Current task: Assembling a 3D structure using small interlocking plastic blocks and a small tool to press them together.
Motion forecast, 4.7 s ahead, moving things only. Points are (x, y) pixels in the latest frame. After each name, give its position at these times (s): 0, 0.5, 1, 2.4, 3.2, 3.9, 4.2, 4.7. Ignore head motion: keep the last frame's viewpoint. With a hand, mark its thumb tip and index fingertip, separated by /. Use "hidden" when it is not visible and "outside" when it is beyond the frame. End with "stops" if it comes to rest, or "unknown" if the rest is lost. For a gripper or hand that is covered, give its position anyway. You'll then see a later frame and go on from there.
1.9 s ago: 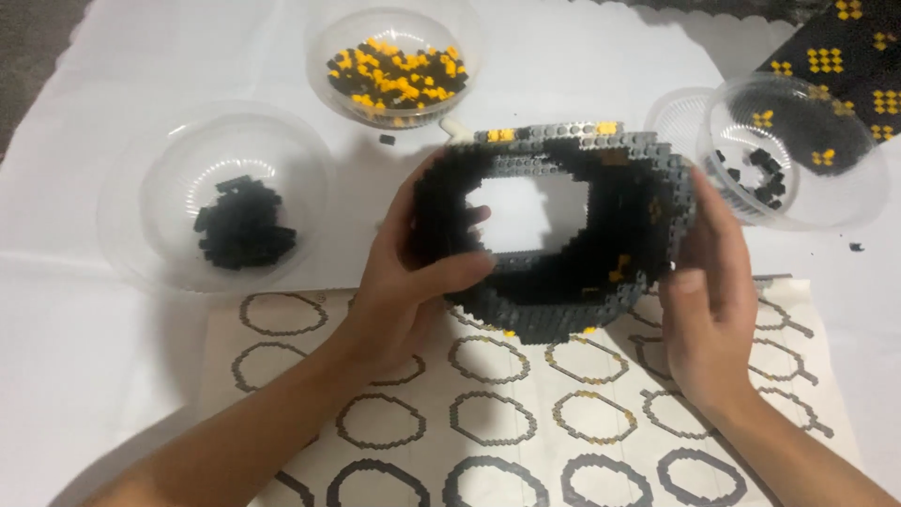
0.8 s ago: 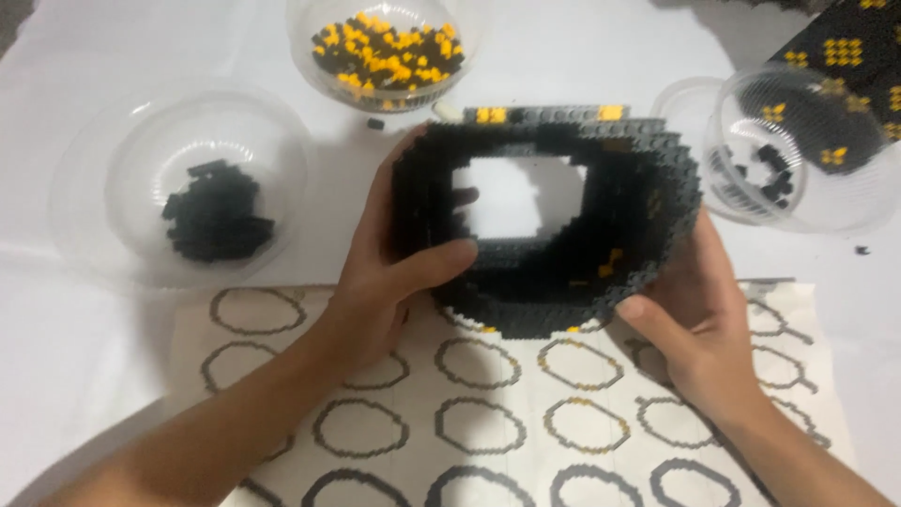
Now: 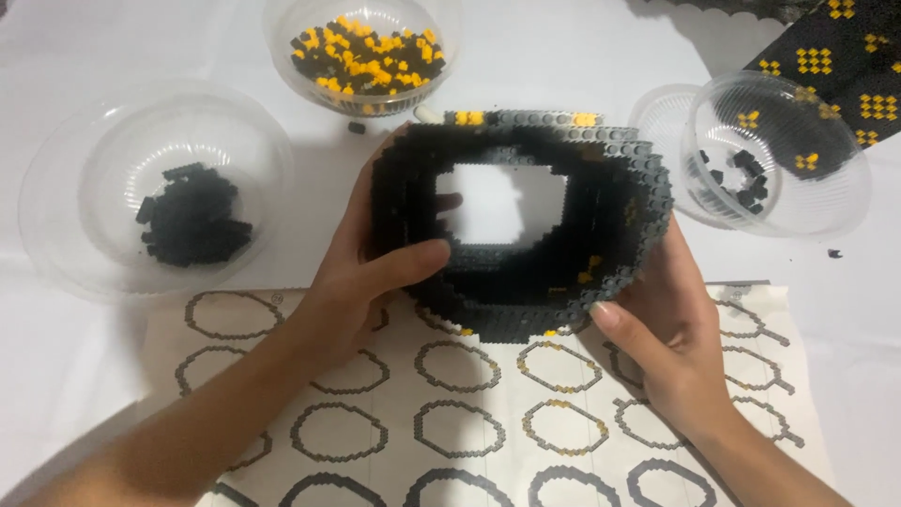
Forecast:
black and yellow block ring structure: (518, 225) (524, 222) (527, 222) (524, 227) (524, 223) (492, 232) stops
left hand: (440, 250)/(412, 134) (435, 254)/(409, 134) (438, 253)/(418, 146) (442, 260)/(416, 139) (442, 250)/(419, 137) (430, 259)/(415, 170) stops
right hand: (598, 301)/(629, 182) (600, 303)/(628, 194) (583, 305)/(616, 195) (607, 308)/(626, 195) (618, 297)/(624, 193) (802, 140)/(787, 130) (786, 174)/(745, 161) (782, 187)/(748, 180)

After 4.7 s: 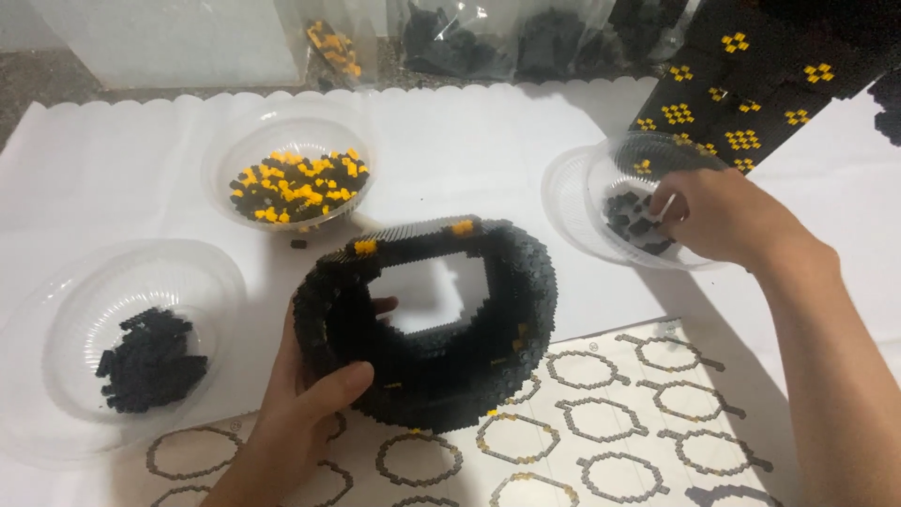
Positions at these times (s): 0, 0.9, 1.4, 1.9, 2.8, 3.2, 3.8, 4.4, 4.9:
black and yellow block ring structure: (424, 323) (437, 321) (451, 319) (441, 334) (441, 339) stops
small black block: hidden (559, 252) (547, 226) (546, 328) hidden hidden hidden hidden hidden
left hand: (365, 366)/(349, 280) (368, 351)/(335, 251) (371, 323)/(349, 253) (370, 344)/(341, 266) (367, 352)/(343, 269) stops
right hand: (682, 223)/(656, 221) (580, 261)/(547, 242) (561, 239)/(540, 220) (553, 329)/(518, 325) (566, 386)/(515, 381) (556, 389)/(509, 388) (547, 393)/(512, 393) (547, 397)/(517, 391) (554, 396)/(520, 392)

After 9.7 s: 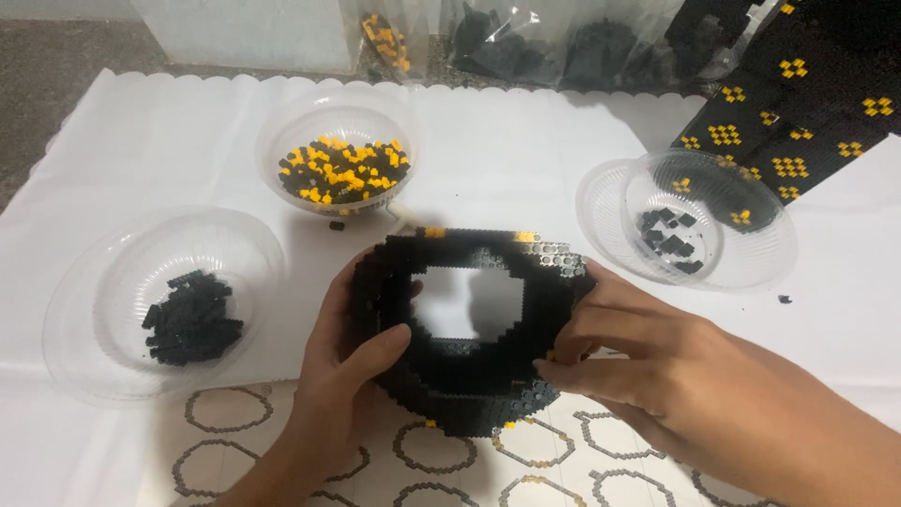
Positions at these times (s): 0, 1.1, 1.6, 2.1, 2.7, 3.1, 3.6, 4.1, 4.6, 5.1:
black and yellow block ring structure: (469, 331) (467, 330) (475, 315) (481, 302) (493, 293) (506, 297) stops
small white plastic mallet: (401, 218) (401, 218) hidden hidden (371, 244) (439, 273) (560, 310) (555, 301) (564, 299) (563, 310)
left hand: (399, 333)/(384, 252) (407, 326)/(381, 249) (401, 302)/(393, 247) (359, 271)/(392, 248) (337, 288)/(345, 253) (394, 314)/(424, 264) (527, 306)/(551, 316) (540, 303)/(552, 310) (530, 299)/(544, 301) (527, 299)/(543, 296)
right hand: (580, 389)/(540, 372) (556, 398)/(542, 393) (578, 378)/(528, 321) (568, 366)/(526, 284) (569, 360)/(525, 288) (576, 357)/(533, 294) (597, 341)/(534, 285) (579, 354)/(534, 290) (577, 357)/(534, 296) (580, 353)/(539, 296)

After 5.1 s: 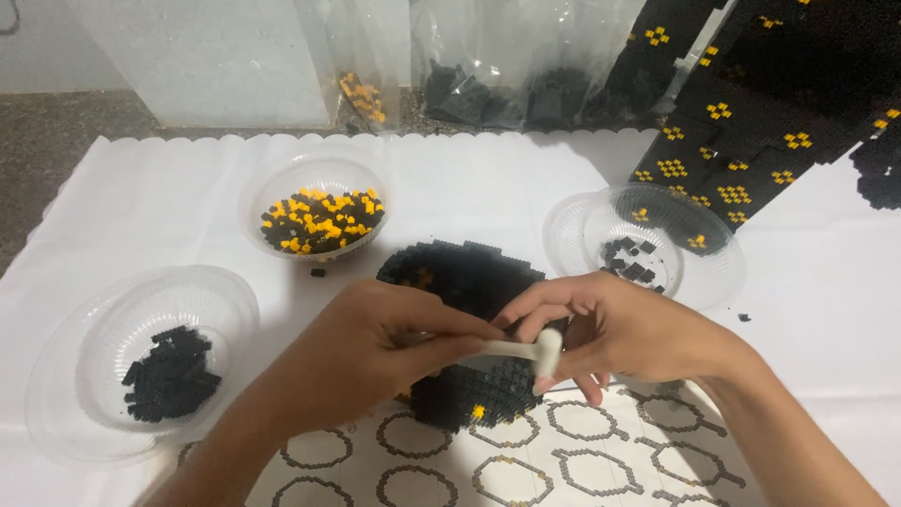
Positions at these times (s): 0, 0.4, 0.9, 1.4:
small white plastic mallet: (507, 348) (503, 335) (504, 354) (479, 351)
left hand: (475, 339)/(493, 334) (475, 342)/(499, 335) (477, 350)/(495, 339) (449, 346)/(475, 336)

